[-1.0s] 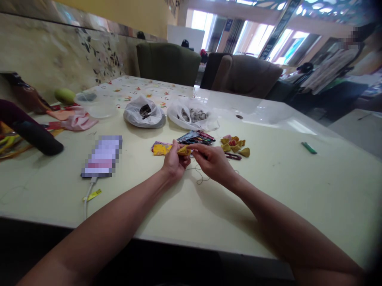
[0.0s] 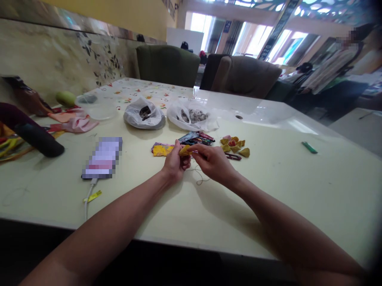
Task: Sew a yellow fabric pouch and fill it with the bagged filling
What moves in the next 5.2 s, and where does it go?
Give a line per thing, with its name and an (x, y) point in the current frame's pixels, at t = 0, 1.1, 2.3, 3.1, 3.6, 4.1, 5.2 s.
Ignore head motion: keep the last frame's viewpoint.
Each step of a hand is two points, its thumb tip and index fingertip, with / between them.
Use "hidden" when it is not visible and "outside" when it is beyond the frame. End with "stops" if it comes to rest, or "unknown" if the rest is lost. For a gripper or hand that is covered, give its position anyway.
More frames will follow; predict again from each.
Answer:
yellow fabric pouch: (185, 150) (177, 147) (184, 153) (184, 152) (183, 151) (178, 147) (190, 157)
pinch of dark filling: hidden hidden hidden hidden (148, 113) (169, 119) (195, 155)
left hand: (179, 136)/(187, 150) (174, 138)/(177, 146) (180, 144)/(181, 150) (180, 143)/(182, 149) (178, 141)/(180, 148) (173, 141)/(177, 146) (186, 147)/(190, 154)
right hand: (194, 155)/(184, 154) (174, 120)/(172, 122) (149, 119)/(148, 119) (149, 115)/(148, 115) (145, 114)/(147, 112) (167, 117)/(169, 116) (200, 155)/(196, 157)

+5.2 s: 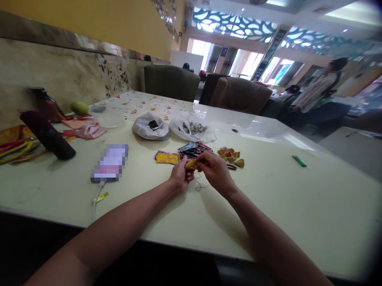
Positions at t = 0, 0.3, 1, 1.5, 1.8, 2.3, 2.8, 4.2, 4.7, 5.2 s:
yellow fabric pouch: (190, 164) (189, 165) (191, 165) (187, 162) (186, 162) (186, 162) (186, 161) (180, 156) (184, 159) (190, 164)
left hand: (187, 156)/(190, 162) (186, 156)/(190, 163) (187, 154)/(193, 162) (182, 155)/(188, 161) (182, 154)/(188, 161) (181, 154)/(187, 160) (181, 154)/(187, 160) (174, 150)/(182, 156) (178, 152)/(185, 159) (182, 154)/(191, 163)
right hand: (200, 163)/(197, 164) (198, 162)/(194, 161) (196, 163)/(195, 162) (197, 164)/(189, 162) (196, 165)/(190, 168) (190, 171)/(188, 171) (192, 168)/(190, 171) (197, 179)/(196, 183) (200, 161)/(200, 164) (199, 162)/(196, 163)

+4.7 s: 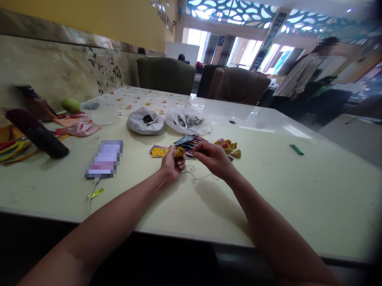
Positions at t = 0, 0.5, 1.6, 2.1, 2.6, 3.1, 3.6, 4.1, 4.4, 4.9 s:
yellow fabric pouch: (179, 152) (185, 157) (184, 158) (184, 157) (183, 158) (182, 155) (183, 156) (184, 154) (183, 156) (179, 153)
left hand: (173, 145)/(181, 152) (177, 147)/(187, 155) (177, 146)/(189, 156) (177, 148)/(188, 155) (176, 148)/(187, 155) (174, 145)/(185, 154) (177, 143)/(185, 155) (179, 140)/(185, 155) (176, 140)/(184, 156) (170, 140)/(183, 153)
right hand: (194, 153)/(194, 156) (194, 154)/(191, 156) (188, 155)/(185, 156) (192, 155)/(186, 153) (194, 157)/(186, 155) (193, 159)/(184, 155) (192, 162)/(184, 163) (191, 156)/(184, 158) (187, 164)/(181, 166) (202, 144)/(200, 148)

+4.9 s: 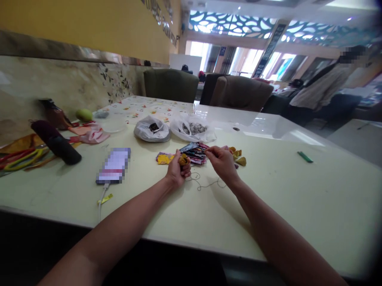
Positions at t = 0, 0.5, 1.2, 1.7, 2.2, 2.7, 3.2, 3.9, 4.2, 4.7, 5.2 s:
yellow fabric pouch: (184, 160) (183, 160) (185, 161) (184, 160) (185, 159) (185, 159) (188, 162) (193, 165) (193, 166) (191, 165) (197, 165)
wad of white stuffing: hidden hidden hidden (204, 129) (203, 127) (198, 129) (194, 159) hidden hidden hidden hidden
left hand: (176, 147)/(188, 160) (177, 147)/(187, 160) (177, 147)/(189, 160) (177, 147)/(189, 160) (177, 147)/(189, 160) (177, 149)/(189, 159) (182, 148)/(190, 161) (188, 150)/(195, 164) (190, 150)/(195, 165) (186, 148)/(193, 165) (196, 152)/(198, 164)
right hand: (206, 151)/(205, 155) (205, 133)/(202, 135) (205, 131)/(202, 131) (205, 126)/(207, 124) (203, 125)/(206, 123) (198, 127)/(202, 126) (195, 159)/(197, 158) (195, 165)/(197, 161) (195, 164)/(198, 162) (195, 164)/(199, 166) (197, 163)/(203, 167)

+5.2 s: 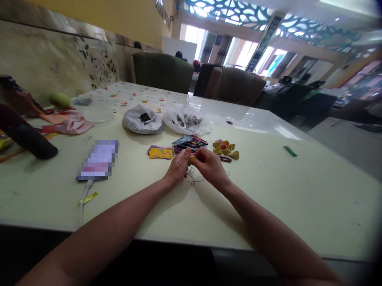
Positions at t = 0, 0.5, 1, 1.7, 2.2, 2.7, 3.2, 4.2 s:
yellow fabric pouch: (192, 160) (191, 156) (193, 158) (184, 156) (179, 154) (184, 157) (184, 158) (186, 162)
left hand: (191, 146)/(192, 159) (194, 149)/(190, 154) (196, 151)/(193, 157) (187, 147)/(183, 153) (180, 141)/(180, 150) (187, 143)/(188, 154) (187, 143)/(189, 156) (190, 144)/(192, 159)
right hand: (192, 158)/(198, 161) (195, 154)/(195, 150) (194, 154)/(197, 158) (210, 129)/(212, 131) (196, 129)/(192, 126) (192, 167)/(182, 156) (193, 170)/(184, 158) (194, 175)/(182, 165)

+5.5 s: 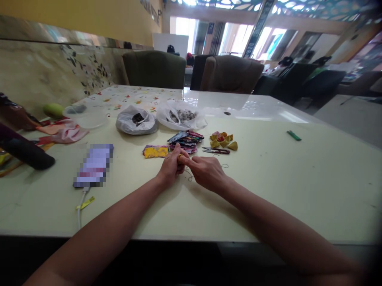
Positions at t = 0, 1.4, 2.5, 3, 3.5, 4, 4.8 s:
yellow fabric pouch: (181, 159) (183, 161) (183, 160) (183, 158) (186, 157) (189, 152) (189, 151)
left hand: (181, 140)/(186, 158) (183, 142)/(188, 161) (181, 141)/(188, 159) (182, 142)/(187, 157) (185, 145)/(186, 154) (192, 149)/(191, 153) (193, 149)/(190, 155)
right hand: (193, 165)/(180, 159) (189, 168)/(183, 167) (186, 166)/(180, 165) (185, 166)/(180, 166) (185, 163)/(183, 167) (187, 157)/(182, 162) (190, 156)/(184, 154)

